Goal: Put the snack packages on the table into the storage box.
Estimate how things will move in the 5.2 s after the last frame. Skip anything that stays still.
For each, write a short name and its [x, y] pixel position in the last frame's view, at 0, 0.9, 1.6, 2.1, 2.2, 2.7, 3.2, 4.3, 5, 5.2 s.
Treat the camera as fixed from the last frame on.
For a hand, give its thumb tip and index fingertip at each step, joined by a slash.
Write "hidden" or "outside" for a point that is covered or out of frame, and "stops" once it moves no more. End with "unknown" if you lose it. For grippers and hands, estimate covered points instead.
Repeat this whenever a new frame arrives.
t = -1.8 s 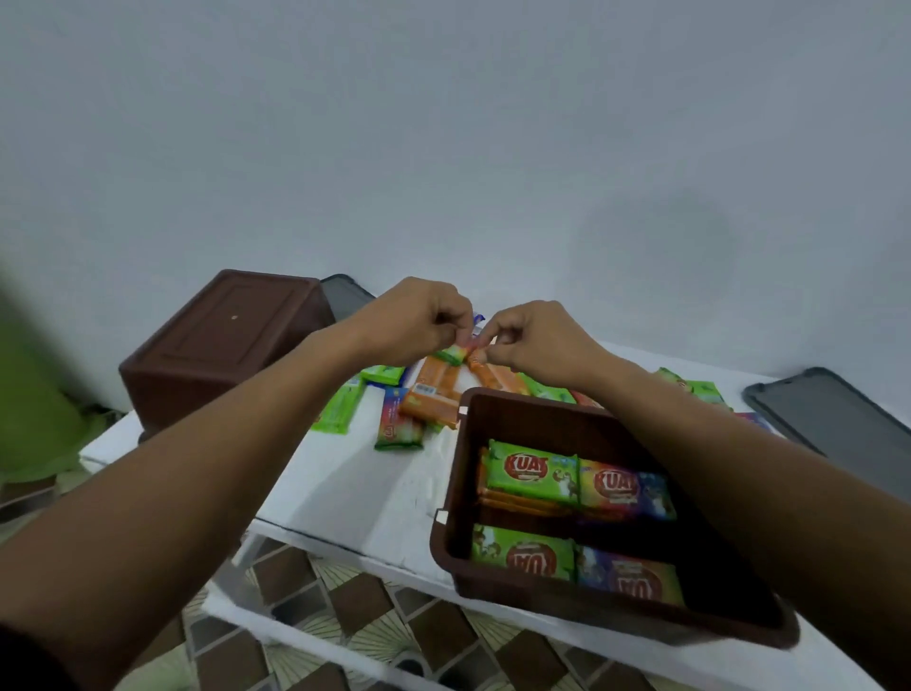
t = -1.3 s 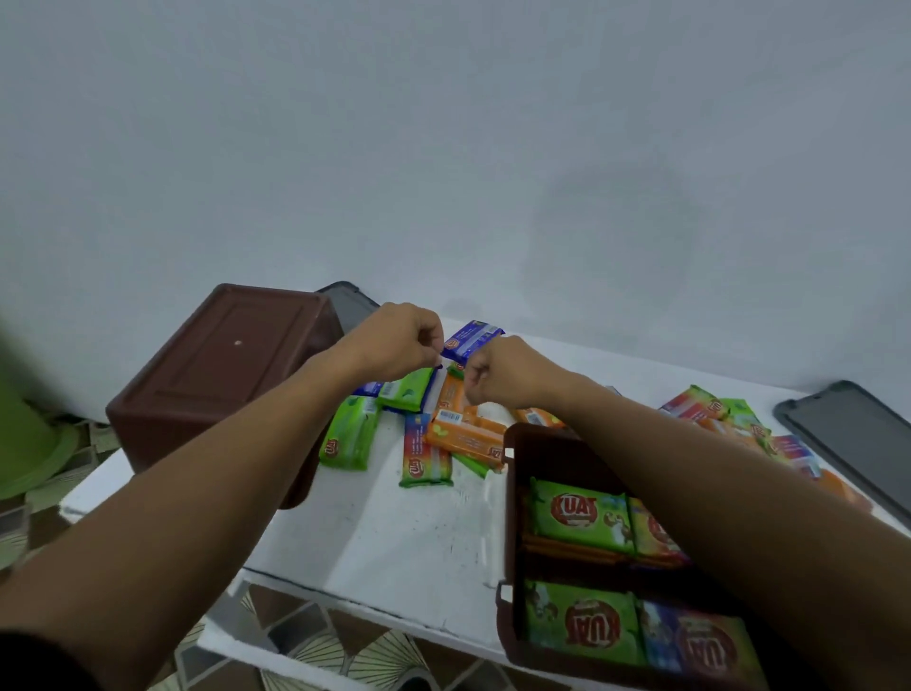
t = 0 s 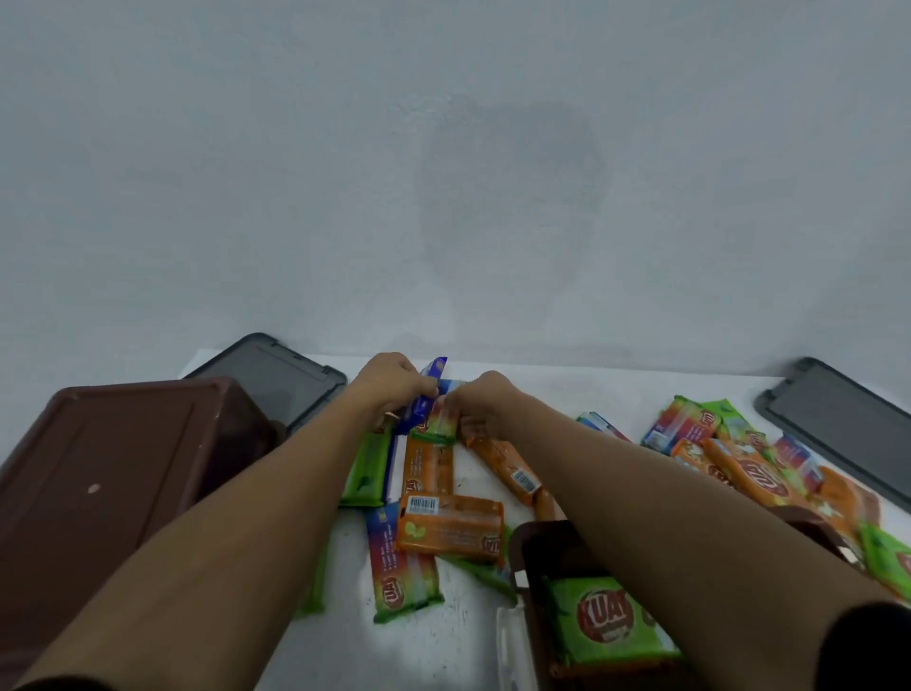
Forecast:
blue snack package: [424, 395] [614, 421] outside outside outside outside outside outside stops
rainbow snack package: [441, 416] [735, 469] [816, 664] outside outside outside outside outside stops
rainbow snack package: [602, 426] [602, 426] [602, 426] [602, 426] [602, 426] [602, 426] [602, 426] [602, 426] [621, 460] [622, 456]
left hand: [437, 391]/[419, 389] [654, 454]/[608, 392] outside/[716, 663] outside/[682, 681] outside/[678, 688] outside outside [688, 413]/[702, 414] [610, 440]/[624, 437] [612, 442]/[621, 437]
right hand: [442, 405]/[454, 404] [695, 441]/[647, 446] [777, 633]/[734, 619] outside outside outside outside [748, 413]/[734, 411] [700, 435]/[648, 417] [697, 435]/[656, 418]

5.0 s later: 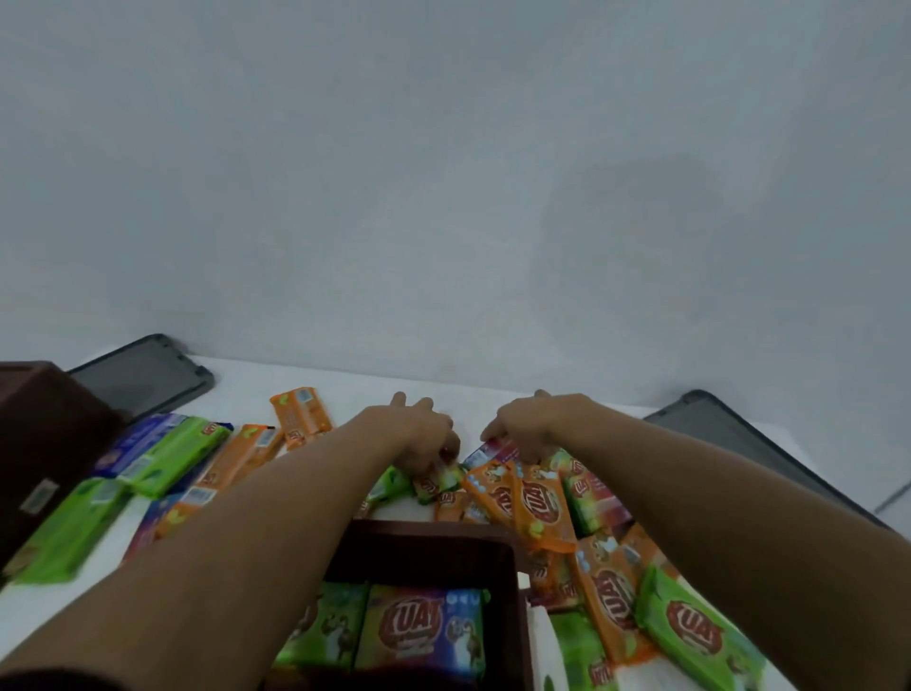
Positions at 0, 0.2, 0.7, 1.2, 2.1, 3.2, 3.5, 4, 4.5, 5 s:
rainbow snack package: [434, 477] [433, 473] [410, 414] [325, 433] [289, 618] [304, 609] [304, 602] stops
rainbow snack package: [494, 452] [493, 448] [475, 387] [465, 454] [416, 628] [413, 620] stops
left hand: [422, 455]/[451, 455] [424, 457]/[440, 453] [419, 422]/[424, 406] [359, 405]/[373, 458] outside/[334, 579] [288, 648]/[303, 620] [307, 554]/[309, 558] [391, 476]/[411, 501] [547, 439]/[535, 434] [512, 449]/[503, 445]
right hand: [524, 458]/[484, 437] [521, 458]/[489, 438] [480, 415]/[483, 395] [424, 406]/[415, 455] outside/[391, 580] [396, 665]/[390, 608] [390, 618]/[385, 594] [462, 483]/[457, 469] [609, 441]/[602, 430] [588, 437]/[580, 431]

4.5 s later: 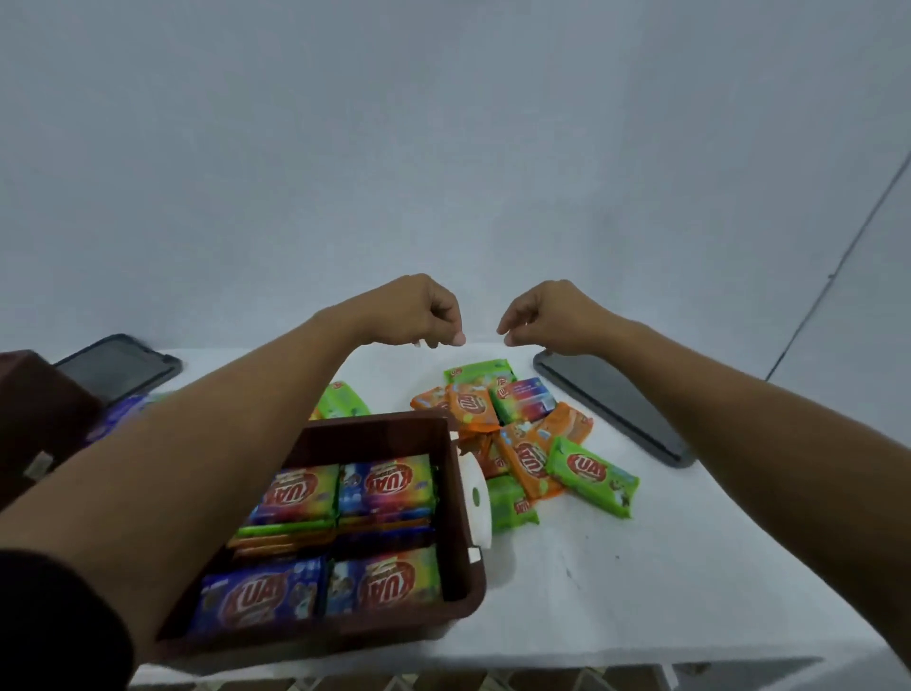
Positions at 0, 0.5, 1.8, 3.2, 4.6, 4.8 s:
orange snack package: [434, 400] [434, 400] [384, 360] [236, 584] [240, 592] [240, 592]
green snack package: [480, 373] [480, 373] [471, 334] [370, 567] [385, 570] [385, 570]
left hand: [461, 340]/[452, 339] [447, 373]/[440, 372] [389, 352]/[386, 358] [240, 551]/[270, 544] [299, 417]/[314, 404] [341, 379]/[349, 372]
right hand: [507, 339]/[502, 333] [504, 356]/[500, 354] [458, 312]/[451, 346] [360, 577]/[338, 544] [356, 427]/[356, 388] [399, 384]/[395, 360]

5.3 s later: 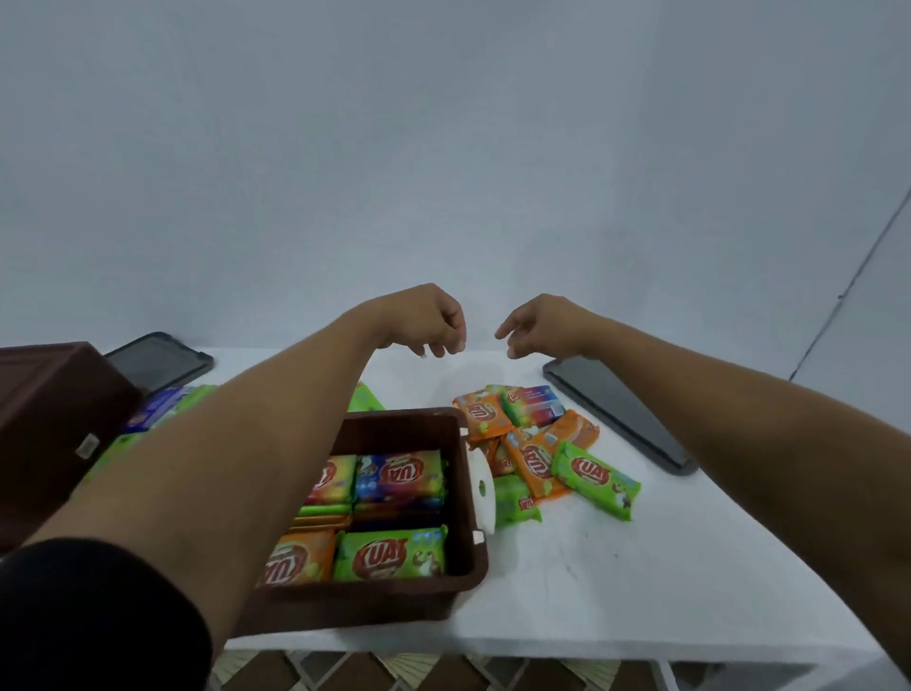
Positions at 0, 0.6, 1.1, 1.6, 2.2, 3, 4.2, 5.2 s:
orange snack package: [483, 416] [487, 413] [490, 414] [460, 362] [300, 435] [308, 481] [307, 472] [303, 470]
rainbow snack package: [532, 405] [533, 405] [531, 406] [521, 342] [451, 420] [390, 476] [389, 468] [398, 467]
left hand: [456, 344]/[458, 346] [485, 401]/[462, 399] [513, 415]/[486, 401] [465, 378]/[474, 348] [275, 448]/[345, 430] [295, 500]/[336, 455] [308, 511]/[280, 478] [329, 376]/[327, 376]
right hand: [509, 352]/[499, 339] [536, 402]/[511, 384] [546, 428]/[513, 388] [523, 371]/[526, 350] [390, 439]/[416, 402] [366, 519]/[387, 471] [380, 496]/[370, 457] [475, 374]/[472, 373]

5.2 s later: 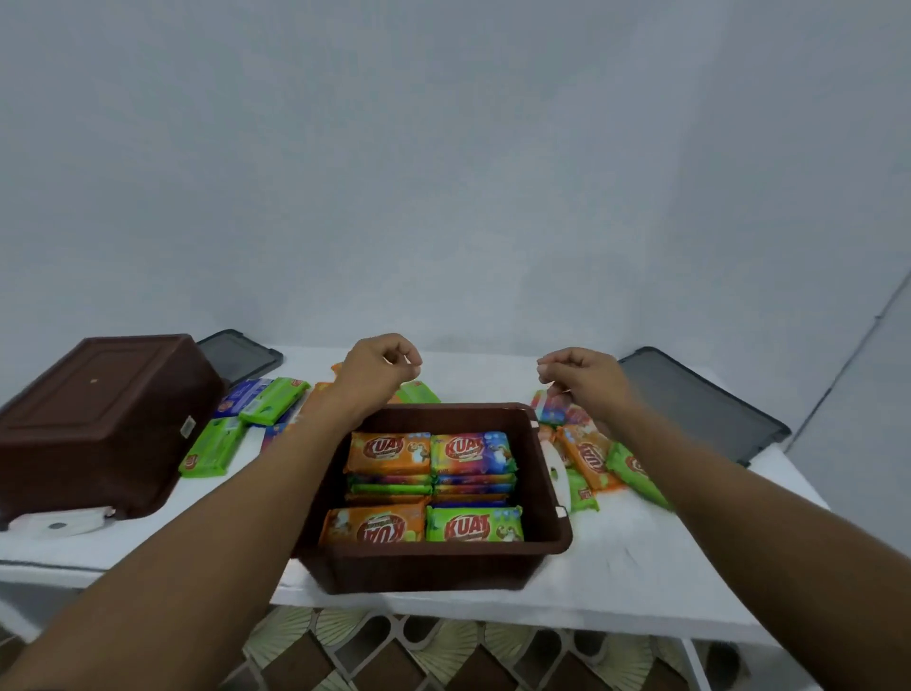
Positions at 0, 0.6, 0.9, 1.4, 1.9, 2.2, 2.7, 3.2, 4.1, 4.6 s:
rainbow snack package: [551, 406] [551, 406] [559, 404] [530, 390] [507, 347] [487, 341] [405, 395] [363, 474] [369, 520] [374, 525]
rainbow snack package: [578, 413] [578, 413] [578, 413] [562, 417] [570, 366] [560, 345] [500, 389] [476, 470] [473, 519] [476, 521]
left hand: [415, 370]/[416, 369] [546, 371]/[547, 372] [560, 410]/[538, 408] [541, 396]/[529, 386] [521, 346]/[513, 342] [510, 303]/[504, 351] [435, 356]/[434, 415] [397, 482]/[405, 473] [386, 535]/[406, 518] [408, 531]/[402, 526]
right hand: [544, 372]/[541, 371] [598, 385]/[590, 381] [604, 410]/[580, 413] [582, 427]/[548, 396] [568, 364]/[567, 369] [546, 344]/[543, 342] [470, 395]/[466, 387] [446, 494]/[441, 476] [439, 532]/[430, 513] [438, 531]/[443, 528]

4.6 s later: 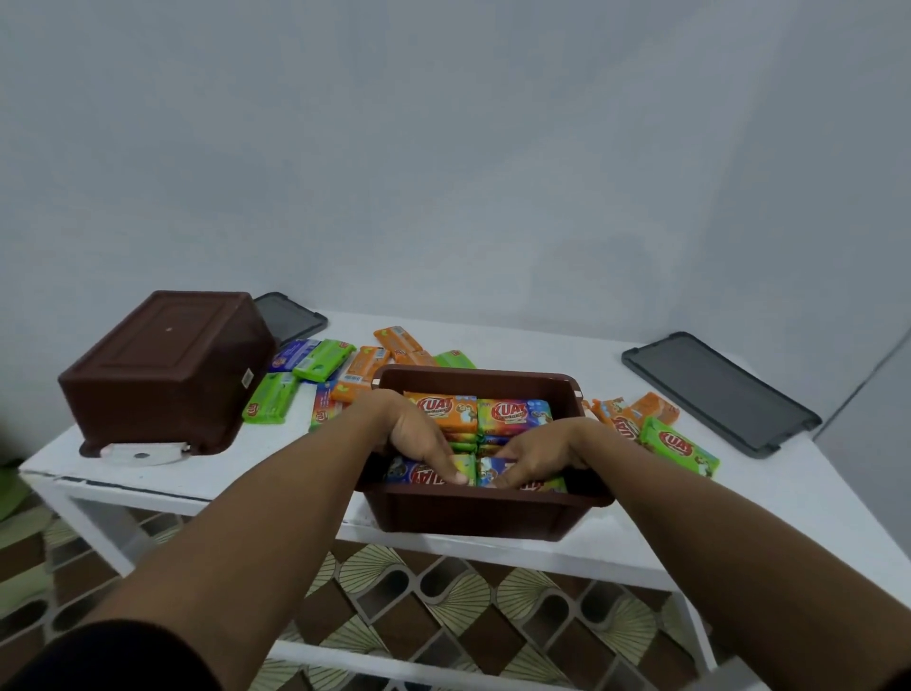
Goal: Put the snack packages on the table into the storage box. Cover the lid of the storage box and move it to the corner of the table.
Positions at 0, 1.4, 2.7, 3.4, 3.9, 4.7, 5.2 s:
gray storage box lid: [719, 393] [719, 393] [718, 393] [690, 342] [580, 311] [485, 369] [477, 431]
left hand: [461, 479]/[450, 477] [598, 301]/[590, 300] [661, 371]/[651, 350] [609, 309]/[607, 309] [478, 307]/[483, 303] [367, 349]/[380, 348] [375, 391]/[372, 384]
right hand: [487, 482]/[488, 482] [668, 361]/[673, 359] [792, 435]/[794, 431] [778, 381]/[781, 373] [677, 342]/[667, 319] [627, 360]/[613, 356] [591, 422]/[595, 404]

